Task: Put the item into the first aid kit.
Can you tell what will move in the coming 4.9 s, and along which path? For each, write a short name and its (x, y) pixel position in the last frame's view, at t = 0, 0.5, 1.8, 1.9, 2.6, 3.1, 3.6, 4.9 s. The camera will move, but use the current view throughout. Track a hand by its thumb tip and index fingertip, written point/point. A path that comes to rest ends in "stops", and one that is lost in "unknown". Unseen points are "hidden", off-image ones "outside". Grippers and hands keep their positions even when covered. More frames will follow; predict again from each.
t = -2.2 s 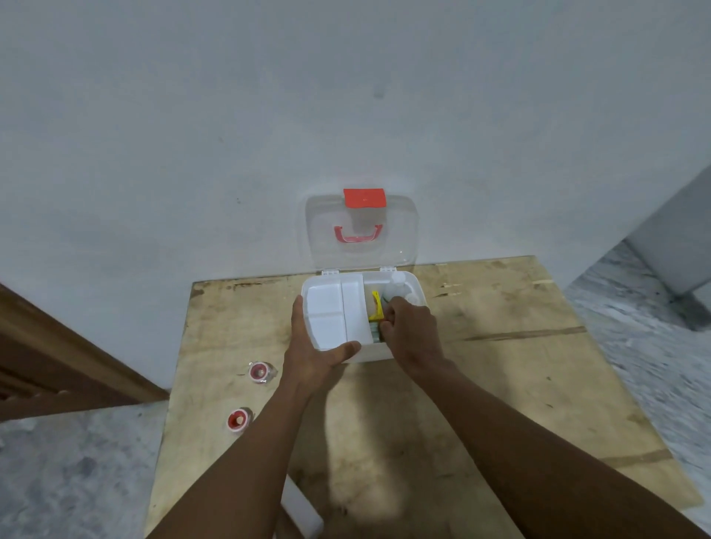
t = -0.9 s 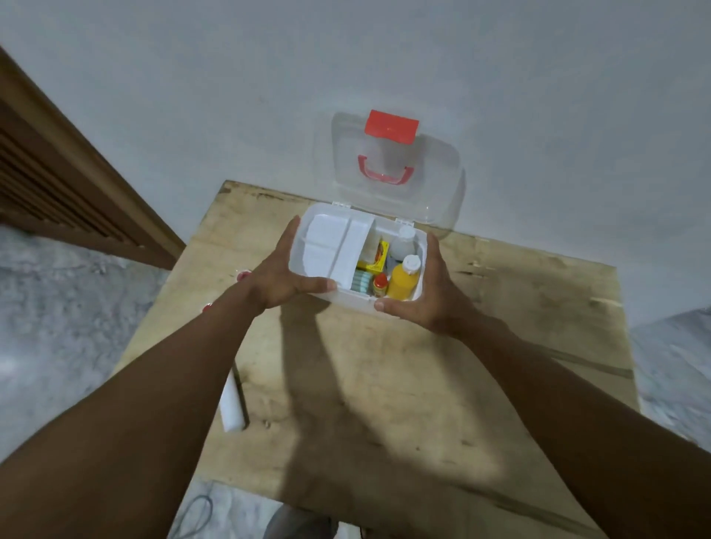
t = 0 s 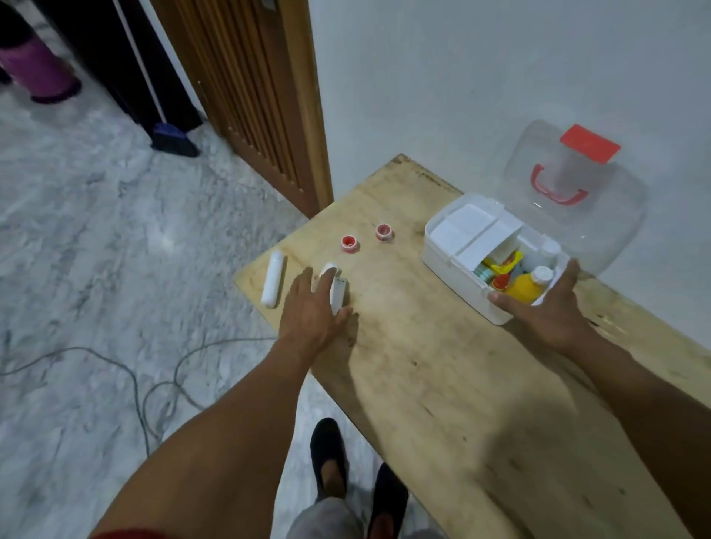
pair of white gauze rolls: (332, 289) (331, 279) (508, 220) (512, 226) (520, 265) (522, 222) (514, 251) (513, 288)
left hand: (345, 309)/(330, 273) (332, 300)/(322, 294) (508, 258)/(520, 248) (513, 262)/(517, 244) (507, 277)/(509, 280) (520, 240)/(530, 237) (498, 270)/(521, 257) (493, 271)/(499, 286)
right hand: (491, 293)/(569, 256) (489, 293)/(563, 249) (483, 287)/(552, 243) (486, 289)/(550, 240) (489, 288)/(562, 252) (487, 288)/(563, 254) (489, 287)/(556, 250) (493, 293)/(554, 244)

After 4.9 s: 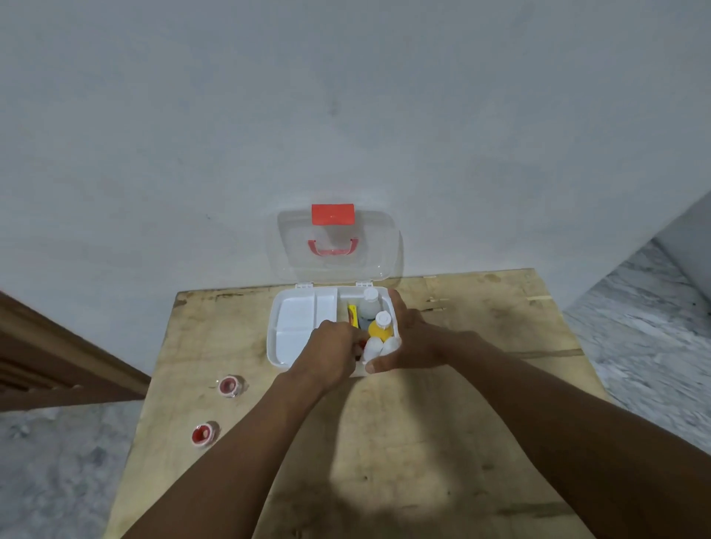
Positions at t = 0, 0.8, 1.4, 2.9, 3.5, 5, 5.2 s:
white gauze roll: hidden hidden outside (324, 328) stops
red and white tape roll: (230, 386) (230, 386) (230, 386) (230, 386) (230, 386) (248, 325) (291, 296)
left hand: (352, 348)/(366, 353) outside/(155, 512) outside/(136, 529) (338, 345)/(319, 303) (288, 402)/(278, 377) (253, 331)/(248, 311) (292, 307)/(294, 286)
right hand: (368, 366)/(370, 290) (368, 373)/(383, 283) (369, 364)/(385, 287) (367, 370)/(374, 290) (369, 375)/(379, 285) stops

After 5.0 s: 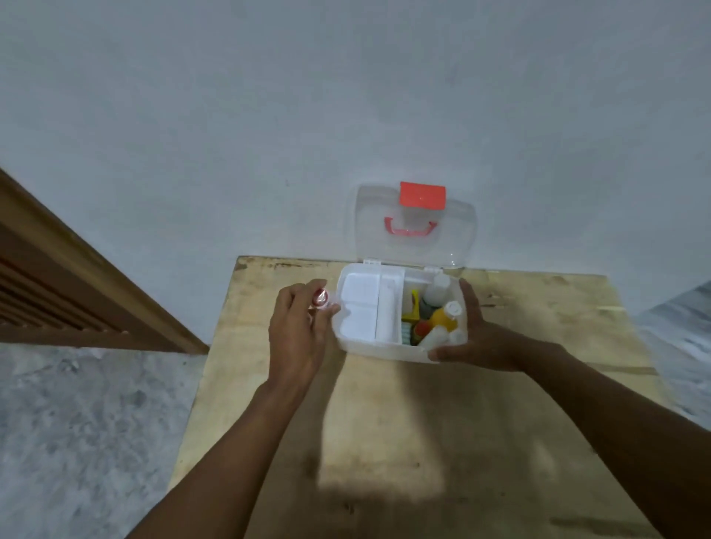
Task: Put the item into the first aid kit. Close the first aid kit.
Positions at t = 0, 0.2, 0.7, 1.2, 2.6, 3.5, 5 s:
red and white tape roll: (321, 298) (363, 273) (371, 280) (369, 283) (362, 283) stops
left hand: (327, 305)/(323, 283) (364, 285)/(367, 264) (369, 284)/(370, 278) (368, 279)/(365, 274) (392, 323)/(347, 267) (399, 337)/(369, 284) (394, 355)/(338, 290)
right hand: (430, 360)/(451, 274) (430, 359)/(454, 273) (430, 354)/(449, 268) (430, 352)/(440, 277) (427, 352)/(441, 272) (463, 243)/(476, 221) (419, 344)/(418, 326)

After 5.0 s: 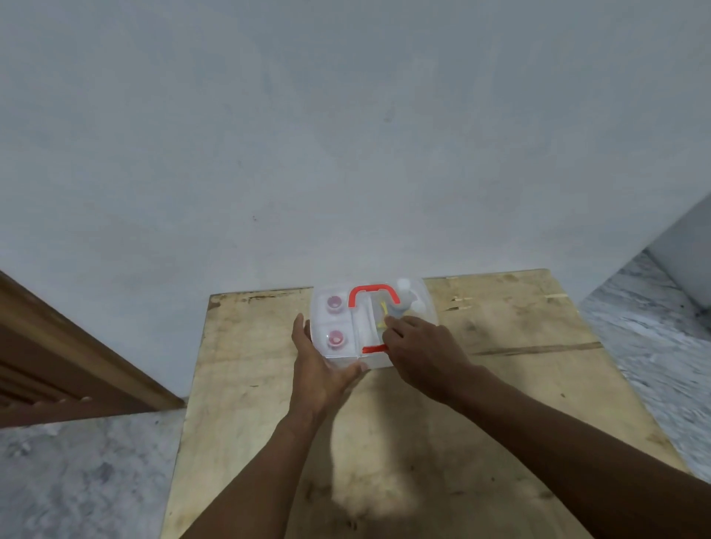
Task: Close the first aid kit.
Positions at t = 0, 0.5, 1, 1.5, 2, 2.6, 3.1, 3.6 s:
clear first aid kit with red handle: (370, 320) (372, 323) (372, 321) (376, 319) (373, 321) (372, 324) (374, 318) (366, 288)
left hand: (374, 364)/(313, 311) (354, 358)/(332, 305) (384, 360)/(323, 305) (381, 358)/(325, 307) (373, 354)/(319, 312) (378, 356)/(324, 309) (375, 355)/(335, 307) (373, 319)/(328, 277)
right hand: (394, 349)/(391, 334) (390, 376)/(396, 354) (386, 363)/(408, 306) (384, 356)/(419, 304) (385, 351)/(420, 305) (390, 358)/(418, 305) (386, 352)/(413, 293) (376, 316)/(401, 266)

